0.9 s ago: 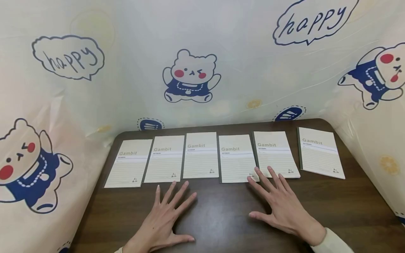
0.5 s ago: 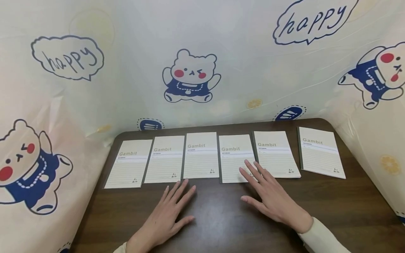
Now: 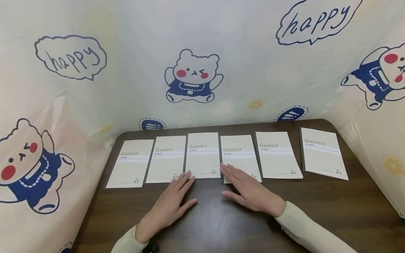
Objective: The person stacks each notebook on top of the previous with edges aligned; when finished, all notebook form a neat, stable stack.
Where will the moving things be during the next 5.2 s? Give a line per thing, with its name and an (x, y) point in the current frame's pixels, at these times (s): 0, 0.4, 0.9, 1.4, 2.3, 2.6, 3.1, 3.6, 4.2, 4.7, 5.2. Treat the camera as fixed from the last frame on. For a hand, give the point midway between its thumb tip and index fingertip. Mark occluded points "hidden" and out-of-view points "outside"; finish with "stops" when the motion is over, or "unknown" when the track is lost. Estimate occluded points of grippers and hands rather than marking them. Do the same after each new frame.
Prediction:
cream Gambit notebook: (202, 155) (202, 155) (202, 155) (202, 165) (203, 170) (203, 170) (202, 170) (202, 173) (213, 165) (235, 158) (240, 158)
left hand: (189, 189) (191, 188) (192, 190) (192, 204) (178, 192) (174, 188) (171, 186) (175, 190) (185, 185) (208, 176) (216, 174)
right hand: (216, 181) (208, 186) (207, 186) (208, 199) (217, 192) (220, 191) (220, 188) (217, 190) (228, 182) (249, 175) (254, 173)

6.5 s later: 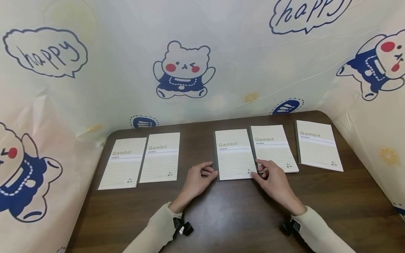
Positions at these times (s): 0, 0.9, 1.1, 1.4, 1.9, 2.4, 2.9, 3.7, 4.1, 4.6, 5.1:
cream Gambit notebook: (159, 157) (159, 157) (159, 157) (159, 157) (163, 159) (174, 166) (174, 167) (176, 169) (180, 176) (182, 176) (192, 166)
left hand: (209, 168) (155, 176) (151, 176) (151, 177) (154, 181) (166, 194) (158, 184) (147, 183) (151, 189) (154, 190) (164, 178)
right hand: (248, 169) (191, 190) (180, 191) (167, 184) (169, 187) (183, 196) (184, 187) (191, 180) (191, 184) (193, 186) (206, 177)

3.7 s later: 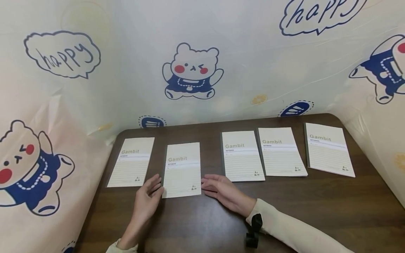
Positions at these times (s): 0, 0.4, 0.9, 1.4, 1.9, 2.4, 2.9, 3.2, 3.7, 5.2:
cream Gambit notebook: (182, 169) (186, 176) (188, 176) (198, 167) (229, 155) (243, 153) (242, 154) stops
left hand: (154, 181) (158, 188) (161, 189) (171, 178) (200, 164) (218, 162) (218, 163) (218, 163) (217, 164) (127, 176)
right hand: (198, 181) (197, 184) (199, 186) (213, 178) (244, 167) (257, 162) (255, 164) (255, 165) (254, 165) (150, 192)

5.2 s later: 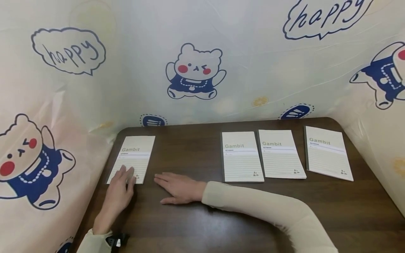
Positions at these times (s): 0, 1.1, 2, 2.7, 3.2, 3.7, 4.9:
cream Gambit notebook: (132, 160) (148, 165) (170, 171) (171, 175) (175, 179) (192, 167) (243, 156)
left hand: (127, 174) (144, 184) (165, 193) (143, 185) (147, 190) (166, 177) (219, 163)
right hand: (150, 191) (155, 202) (182, 203) (185, 184) (186, 187) (205, 176) (255, 163)

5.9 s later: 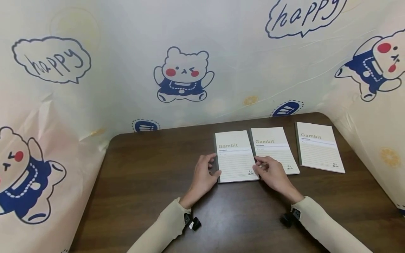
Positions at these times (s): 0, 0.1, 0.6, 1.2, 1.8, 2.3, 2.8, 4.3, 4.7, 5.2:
cream Gambit notebook: (274, 150) (274, 150) (274, 150) (273, 150) (273, 150) (277, 161) (278, 162) (283, 165) (270, 156) (242, 152)
left hand: (213, 163) (215, 163) (254, 179) (265, 184) (266, 186) (270, 200) (269, 192) (260, 181) (245, 175) (219, 171)
right hand: (249, 162) (251, 162) (269, 163) (274, 175) (277, 178) (281, 191) (288, 183) (303, 182) (287, 175) (257, 168)

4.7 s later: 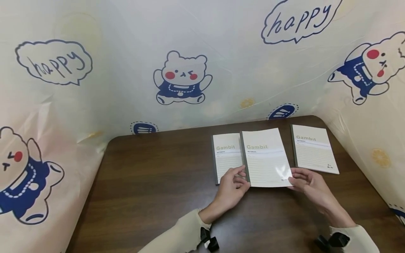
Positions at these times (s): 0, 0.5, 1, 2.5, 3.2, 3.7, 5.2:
cream Gambit notebook: (266, 157) (239, 154) (233, 157) stops
cream Gambit notebook: (314, 149) (314, 149) (314, 149) (314, 149) (314, 149) (314, 147) (298, 165)
left hand: (242, 175) (217, 172) (210, 173) (213, 169) (257, 174) (285, 178) (286, 201)
right hand: (283, 175) (254, 169) (247, 171) (251, 168) (299, 161) (318, 167) (302, 191)

